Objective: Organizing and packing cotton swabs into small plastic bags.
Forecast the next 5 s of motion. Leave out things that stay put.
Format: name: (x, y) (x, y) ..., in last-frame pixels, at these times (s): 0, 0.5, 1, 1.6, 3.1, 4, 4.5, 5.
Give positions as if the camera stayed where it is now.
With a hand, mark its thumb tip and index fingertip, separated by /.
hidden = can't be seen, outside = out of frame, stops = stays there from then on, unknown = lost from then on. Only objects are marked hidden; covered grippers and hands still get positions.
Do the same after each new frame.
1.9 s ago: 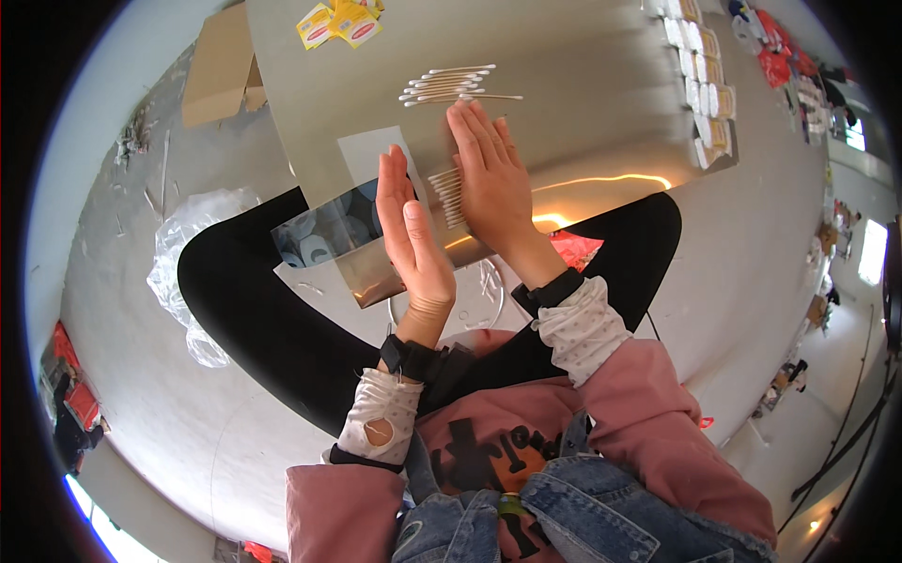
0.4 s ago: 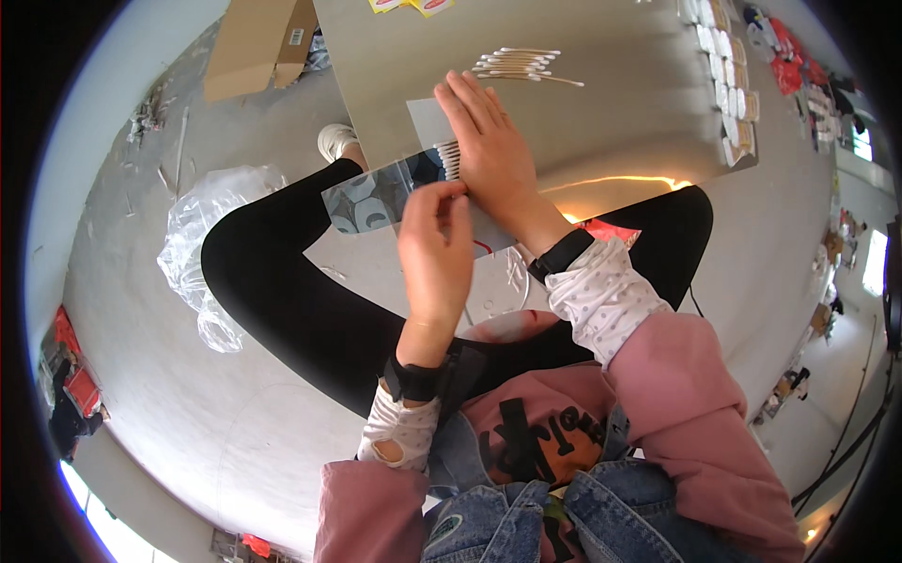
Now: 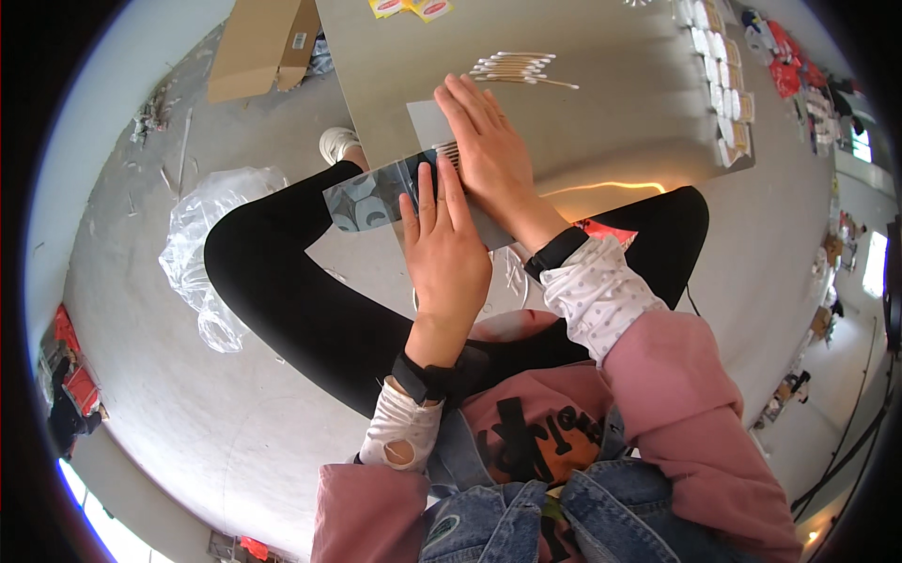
row of cotton swabs: (452, 153) (455, 167) (456, 163) (449, 159) (426, 182) (421, 185) (415, 186) (403, 191)
small clear plastic bag: (364, 201) (364, 201) (364, 201) (364, 201) (401, 195) (400, 193) (397, 191) (391, 196)
left hand: (456, 221)/(451, 160) (453, 220)/(415, 178) (432, 191)/(396, 153) (427, 146)/(410, 112) (419, 212)/(405, 161) stops
right hand: (452, 137)/(446, 90) (460, 127)/(446, 90) (460, 129)/(446, 89) (445, 140)/(440, 95) (427, 151)/(406, 108) (419, 156)/(398, 113) (411, 154)/(392, 109) (411, 157)/(383, 110)

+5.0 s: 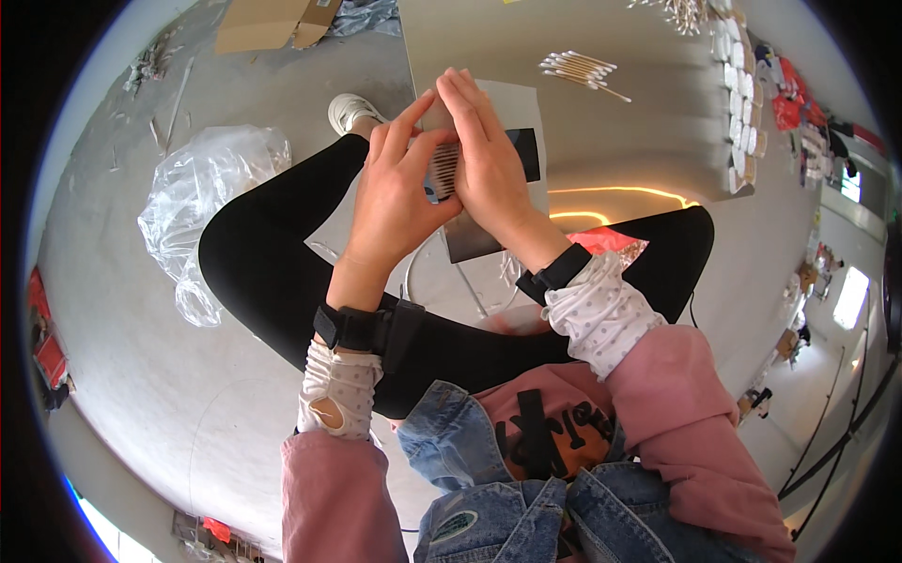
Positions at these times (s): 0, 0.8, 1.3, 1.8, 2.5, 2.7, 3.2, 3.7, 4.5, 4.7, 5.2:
yellow label card: hidden hidden hidden outside (545, 14) (506, 144) (495, 170) (497, 159) (489, 166) (477, 167) (450, 170)
left hand: (453, 189)/(453, 134) (415, 139)/(388, 116) (439, 170)/(401, 148) (415, 151)/(391, 150) (426, 182)/(399, 170) stops
right hand: (457, 135)/(442, 80) (609, 118)/(626, 87) (581, 113)/(592, 79) (497, 0)/outside (536, 23)/(544, 23) (510, 149)/(513, 148) (502, 172)/(511, 153) (502, 157)/(514, 144) (495, 165)/(504, 150) (488, 163)/(489, 150) (462, 158)/(471, 142)

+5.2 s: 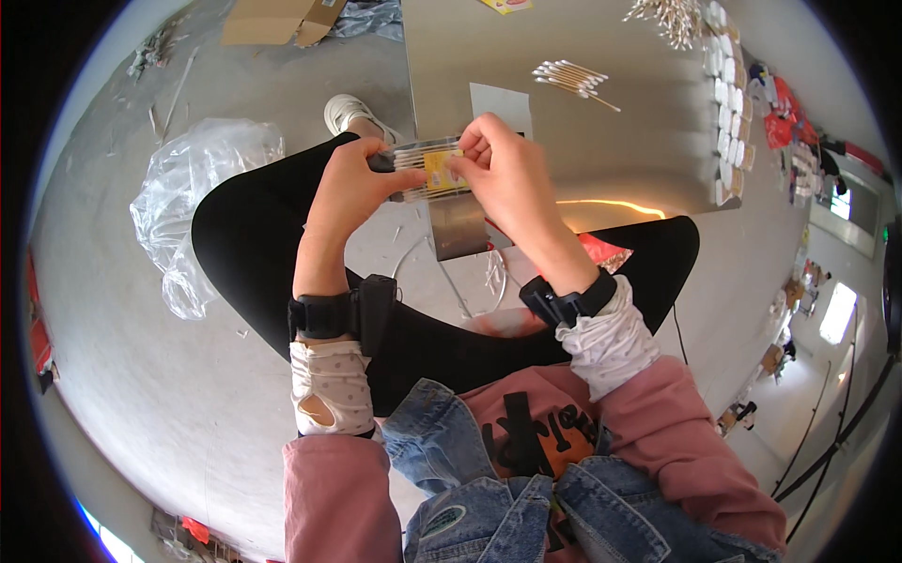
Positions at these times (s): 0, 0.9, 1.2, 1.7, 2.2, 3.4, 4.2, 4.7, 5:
loose bunch of cotton swabs: (571, 79) (571, 79) (571, 79) (571, 79) (571, 79) (571, 79) (563, 118) (576, 126) (577, 130)
few cotton swabs: hidden hidden hidden hidden hidden hidden hidden (625, 20) (590, 43)
left hand: (421, 179)/(395, 168) (422, 182)/(395, 166) (421, 182)/(392, 164) (387, 169)/(377, 160) (344, 161)/(353, 156) (327, 173)/(301, 170) (742, 457)/(795, 405) (559, 149)/(573, 110) (559, 146)/(568, 125)
right hand: (455, 159)/(464, 145) (460, 181)/(461, 167) (460, 182)/(462, 168) (492, 173)/(489, 154) (570, 147)/(556, 131) (571, 134)/(569, 106) (584, 128)/(580, 114) (641, 17)/outside (612, 46)/(607, 33)

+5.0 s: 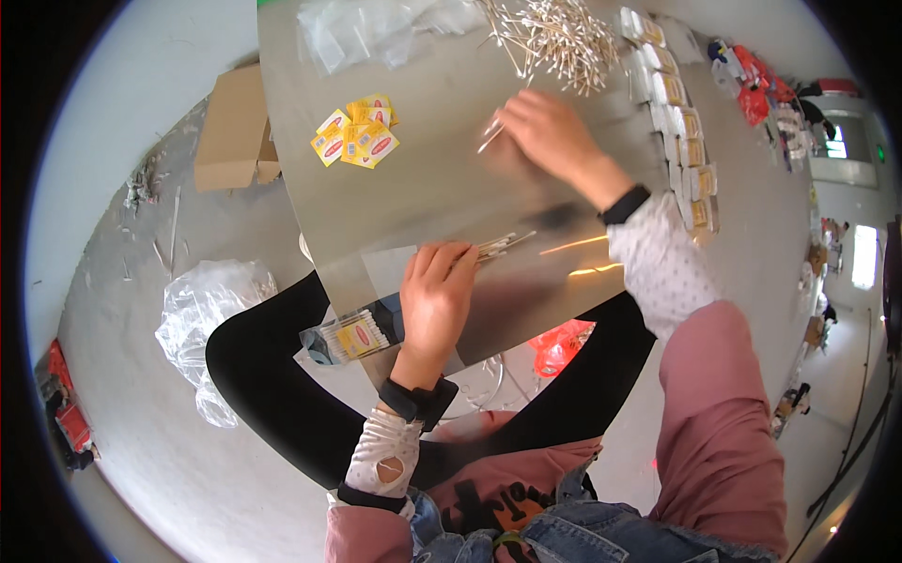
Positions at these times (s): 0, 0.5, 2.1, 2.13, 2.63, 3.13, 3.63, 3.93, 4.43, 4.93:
few cotton swabs: (490, 135) (486, 214) hidden hidden hidden hidden hidden hidden hidden hidden
right hand: (514, 128)/(505, 116) (510, 201)/(487, 193) (506, 236)/(508, 229) (524, 233)/(527, 225) (687, 307)/(688, 295) (506, 229)/(515, 214) (601, 263)/(608, 249) (628, 287)/(629, 279) (506, 226)/(512, 217) (567, 244)/(576, 227)

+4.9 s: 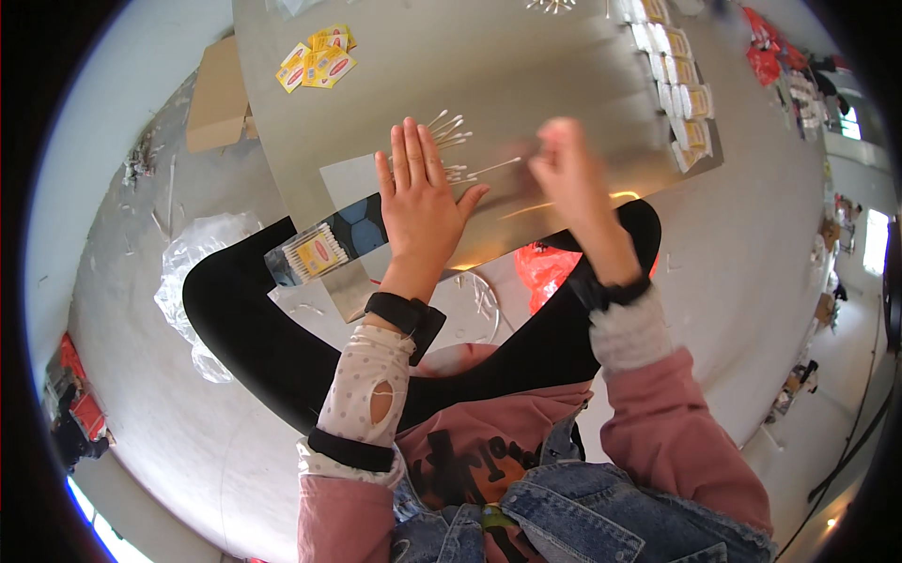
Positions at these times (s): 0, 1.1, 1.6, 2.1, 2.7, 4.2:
loose bunch of cotton swabs: (444, 149) (430, 151) (444, 147) (451, 172) (455, 169) (434, 175)
left hand: (485, 183)/(422, 126) (486, 243)/(440, 172) (493, 190)/(430, 121) (500, 218)/(442, 149) (497, 204)/(436, 141) (373, 175)/(349, 145)
right hand: (545, 158)/(553, 139) (489, 219)/(483, 211) (493, 129)/(494, 112) (660, 206)/(656, 206) (568, 197)/(585, 163) (484, 125)/(475, 89)

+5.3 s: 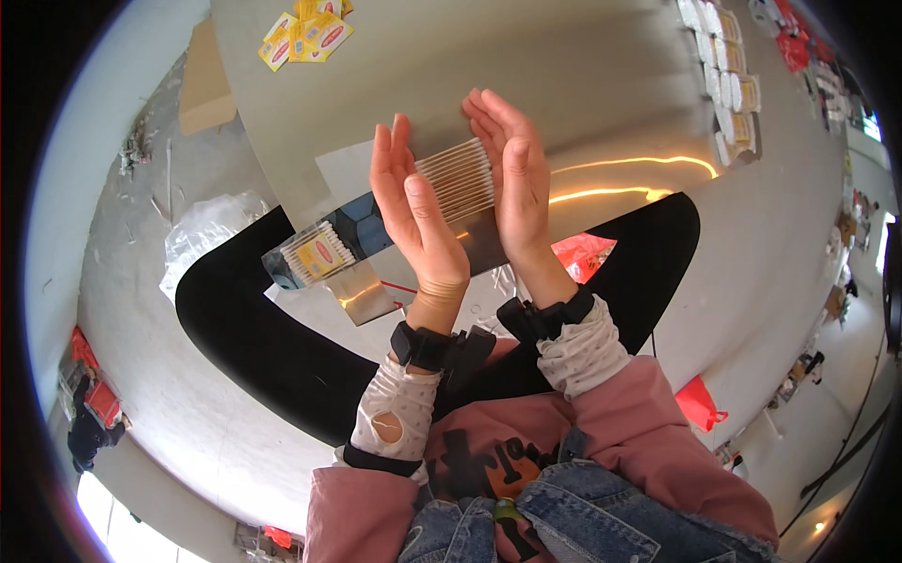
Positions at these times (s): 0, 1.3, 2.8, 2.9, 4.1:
left hand: (403, 171)/(377, 127) (505, 215)/(447, 144) unknown
right hand: (529, 135)/(489, 90) (522, 185)/(510, 195) (517, 166)/(498, 163) (517, 167)/(498, 163) (509, 148)/(501, 140)

